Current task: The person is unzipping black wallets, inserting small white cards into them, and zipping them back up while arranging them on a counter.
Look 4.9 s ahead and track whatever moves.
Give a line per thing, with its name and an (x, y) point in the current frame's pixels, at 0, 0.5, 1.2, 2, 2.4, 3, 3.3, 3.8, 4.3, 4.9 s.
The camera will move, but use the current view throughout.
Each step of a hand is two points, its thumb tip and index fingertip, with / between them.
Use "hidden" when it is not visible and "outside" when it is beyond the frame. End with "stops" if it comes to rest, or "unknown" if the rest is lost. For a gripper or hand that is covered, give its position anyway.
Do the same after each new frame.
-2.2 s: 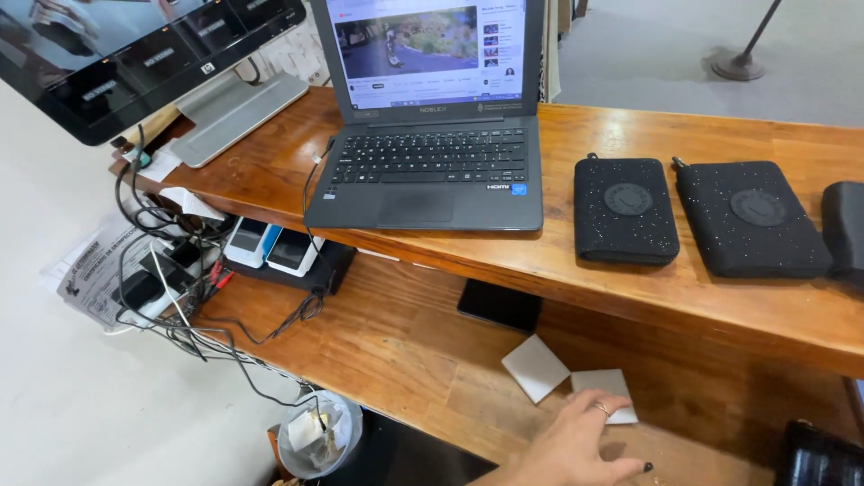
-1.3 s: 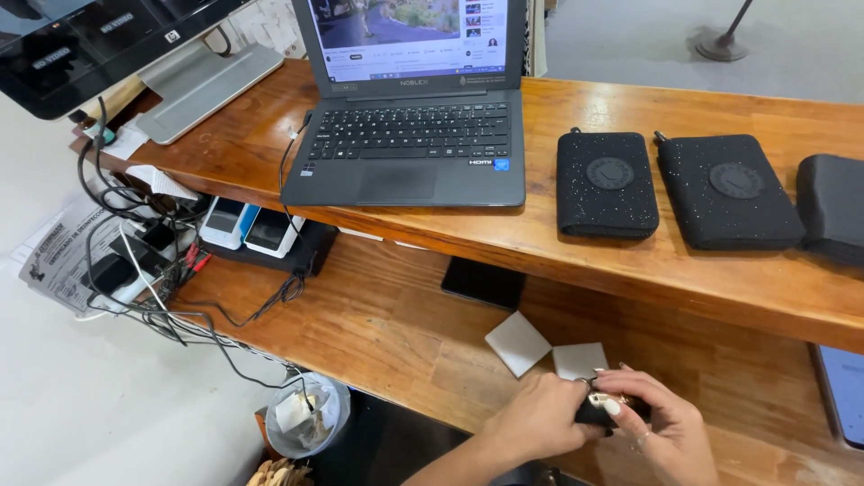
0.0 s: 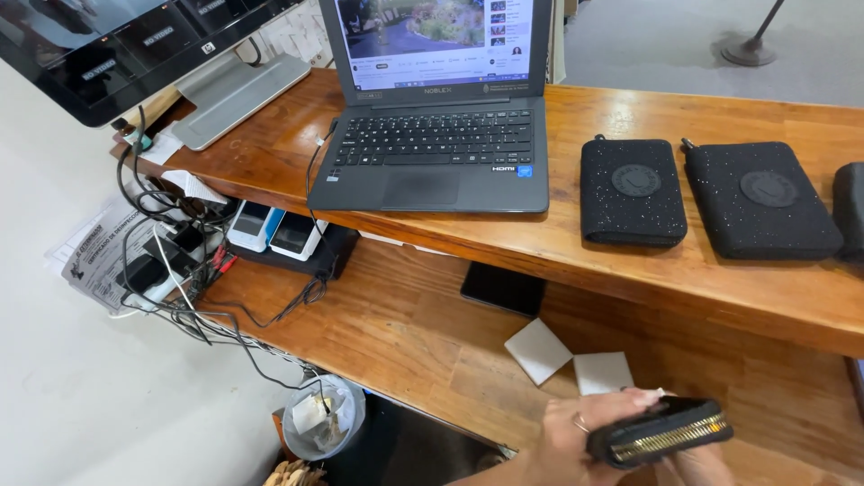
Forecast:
black wallet with white lettering and gold zipper: (659, 432) (590, 373) (597, 404) (677, 415) (690, 420) (730, 426) (732, 432) (690, 427) (677, 426) (645, 406)
white square card: (603, 373) (603, 373) (603, 373) (603, 373) (603, 373) (617, 374) (641, 353) (700, 419) (681, 422) hidden
left hand: (649, 453)/(647, 396) (546, 350)/(568, 338) (589, 362)/(551, 313) (646, 419)/(605, 347) (607, 373)/(587, 324) (590, 393)/(596, 363) (592, 372)/(620, 364) (660, 414)/(673, 417) outside/(672, 441) (622, 368)/(605, 360)
right hand: (657, 410)/(626, 394) (643, 437)/(637, 399) (630, 480)/(647, 409) (762, 438)/(718, 410) (768, 456)/(747, 443) (814, 471)/(791, 457) (812, 473)/(785, 455) (755, 465)/(725, 422) (748, 449)/(713, 434) (725, 475)/(681, 422)

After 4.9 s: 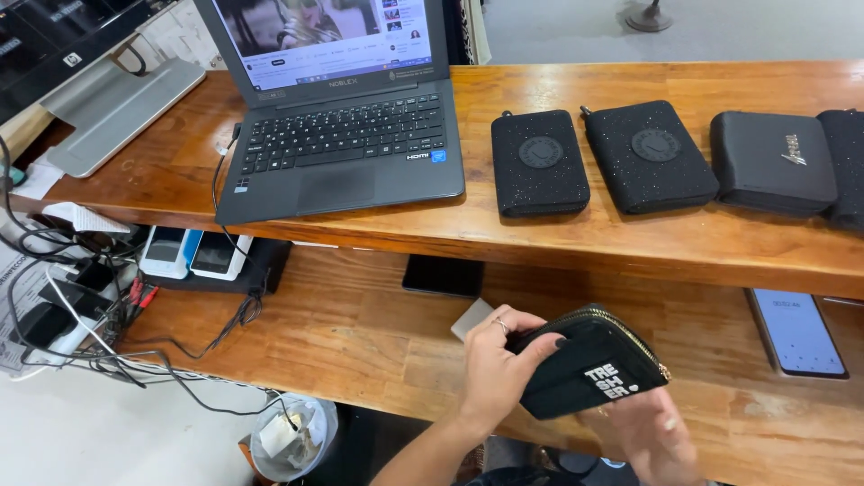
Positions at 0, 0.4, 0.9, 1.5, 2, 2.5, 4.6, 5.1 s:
black wallet with white lettering and gold zipper: (589, 364) (602, 366) (585, 358) (601, 365) (573, 369) (562, 343) hidden hidden
left hand: (561, 335)/(545, 329) (588, 371)/(572, 310) (630, 396)/(632, 394) (593, 348)/(591, 348) (528, 322)/(519, 326) (568, 354)/(572, 354) (559, 368)/(556, 332) (562, 348)/(566, 334)
right hand: (666, 412)/(625, 371) (615, 390)/(640, 365) (612, 389)/(615, 374) (604, 388)/(613, 353) (589, 415)/(599, 378) (559, 416)/(593, 342) unknown

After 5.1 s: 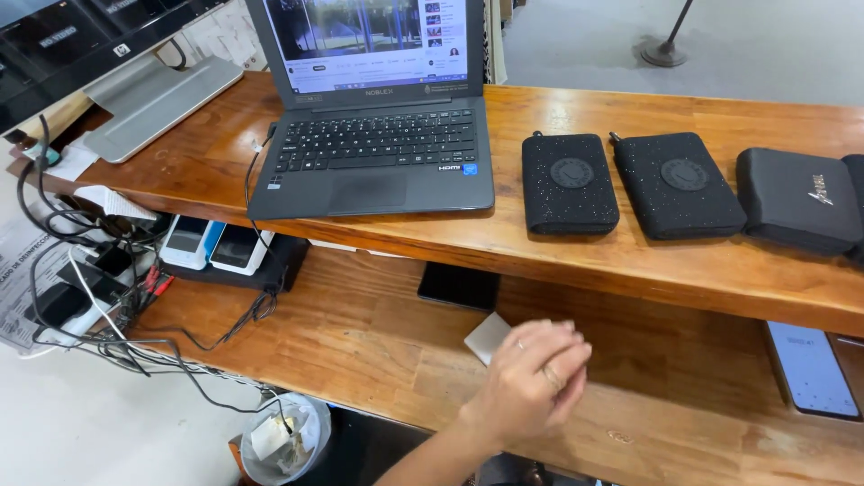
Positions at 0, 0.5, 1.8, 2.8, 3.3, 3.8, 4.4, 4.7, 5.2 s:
speckled black wallet with round patch: (568, 184) (566, 215) (583, 417) (548, 364) (577, 368) (612, 403) (616, 415) (552, 261) (559, 185)
speckled black wallet with round patch: (678, 185) (678, 185) (678, 185) (678, 185) (678, 185) (678, 185) (678, 185) (678, 185) (687, 260)
left hand: (583, 364)/(589, 350) (561, 258)/(583, 225) (566, 385)/(573, 382) (516, 346)/(558, 358) (554, 375)/(579, 372) (595, 418)/(608, 395) (612, 435)/(598, 360) (564, 272)/(506, 169) (606, 219)/(559, 171)

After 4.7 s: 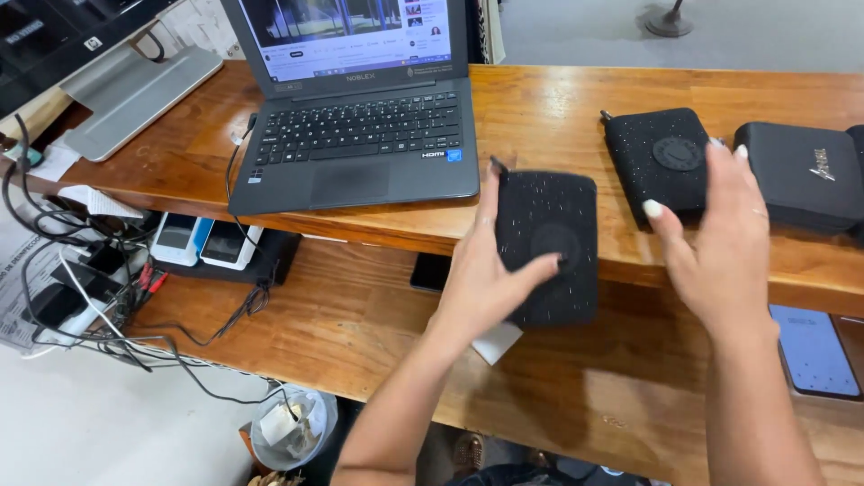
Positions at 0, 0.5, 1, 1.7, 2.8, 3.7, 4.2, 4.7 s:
white square card: (497, 342) (497, 342) (497, 342) (497, 342) (497, 342) (497, 342) (498, 369) (553, 367)
speckled black wallet with round patch: (545, 247) (554, 167) stops
speckled black wallet with round patch: (666, 165) (686, 241) (610, 387) (557, 368) (589, 366) (636, 353) (647, 345) (619, 346)
left hand: (557, 259)/(493, 151) (600, 202)/(551, 152) (594, 397)/(606, 363) (541, 352)/(546, 339) (588, 363)/(574, 312) (582, 358)/(556, 312) (481, 465)/(509, 362) (553, 373)/(565, 371)
right hand: (660, 205)/(713, 148) (704, 319)/(690, 254) (670, 390)/(677, 354) (645, 373)/(644, 361) (584, 432)/(584, 392) (627, 416)/(680, 366) (638, 398)/(683, 355) (608, 408)/(647, 357)

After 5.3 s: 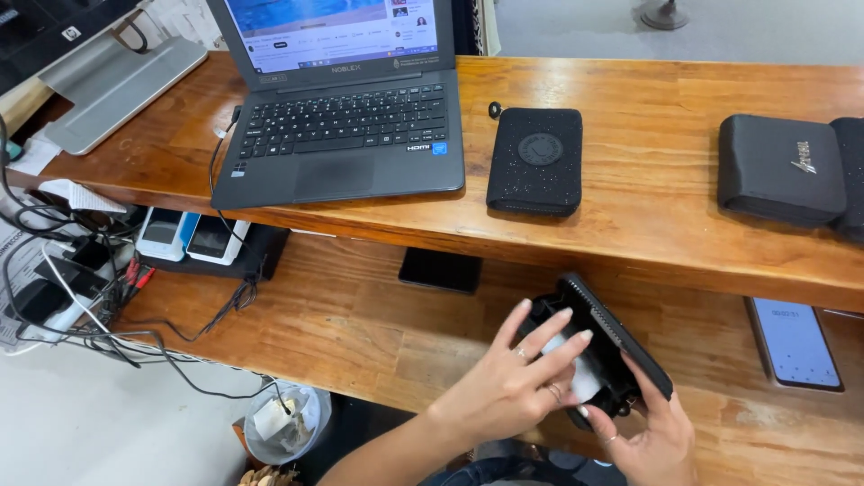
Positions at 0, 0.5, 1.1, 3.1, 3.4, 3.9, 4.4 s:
white square card: (572, 370) (591, 361) hidden hidden hidden hidden hidden
speckled black wallet with round patch: (603, 348) (603, 352) (557, 327) (629, 377) (635, 408) (622, 390) (720, 246)
left hand: (587, 396)/(557, 379) (573, 426)/(508, 312) (543, 315)/(533, 302) (622, 435)/(633, 383) (600, 456)/(614, 420) (601, 427)/(601, 359) (611, 297)/(571, 207)
right hand: (589, 409)/(629, 356) (627, 424)/(645, 351) (565, 406)/(643, 353) (736, 416)/(733, 394) (709, 383)/(704, 365) (698, 353)/(681, 309) (716, 299)/(792, 261)

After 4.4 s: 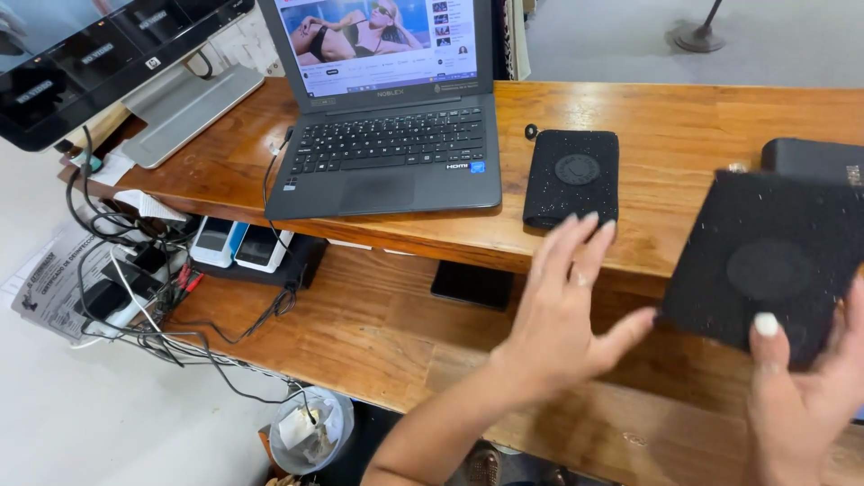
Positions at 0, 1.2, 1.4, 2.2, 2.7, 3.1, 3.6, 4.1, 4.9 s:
speckled black wallet with round patch: (572, 180) (553, 329) (564, 329) (557, 329) (557, 329) (557, 329) (557, 329) (557, 329) hidden
speckled black wallet with round patch: (764, 267) (676, 364) (642, 349) (630, 345) stops
plain black wallet with metal logo: (814, 159) (814, 159) (814, 159) (814, 159) (768, 276) (762, 383) (709, 357) stops
speckled black wallet with round patch: outside outside outside outside outside outside outside outside (553, 329)
left hand: (650, 312)/(610, 224) (557, 356)/(573, 353) (552, 357)/(573, 354) (554, 381)/(567, 369) (602, 388)/(615, 359) (613, 430)/(626, 370) (610, 428)/(625, 371) (606, 392)/(611, 371) (536, 332)/(520, 290)
right hand: (760, 322)/(843, 285) (707, 403)/(724, 376) (665, 377)/(683, 352) (748, 235)/(838, 168) (770, 337)/(761, 305) (773, 442)/(749, 404) (849, 344)/outside (842, 335)/(845, 305) (562, 350)/(545, 336)

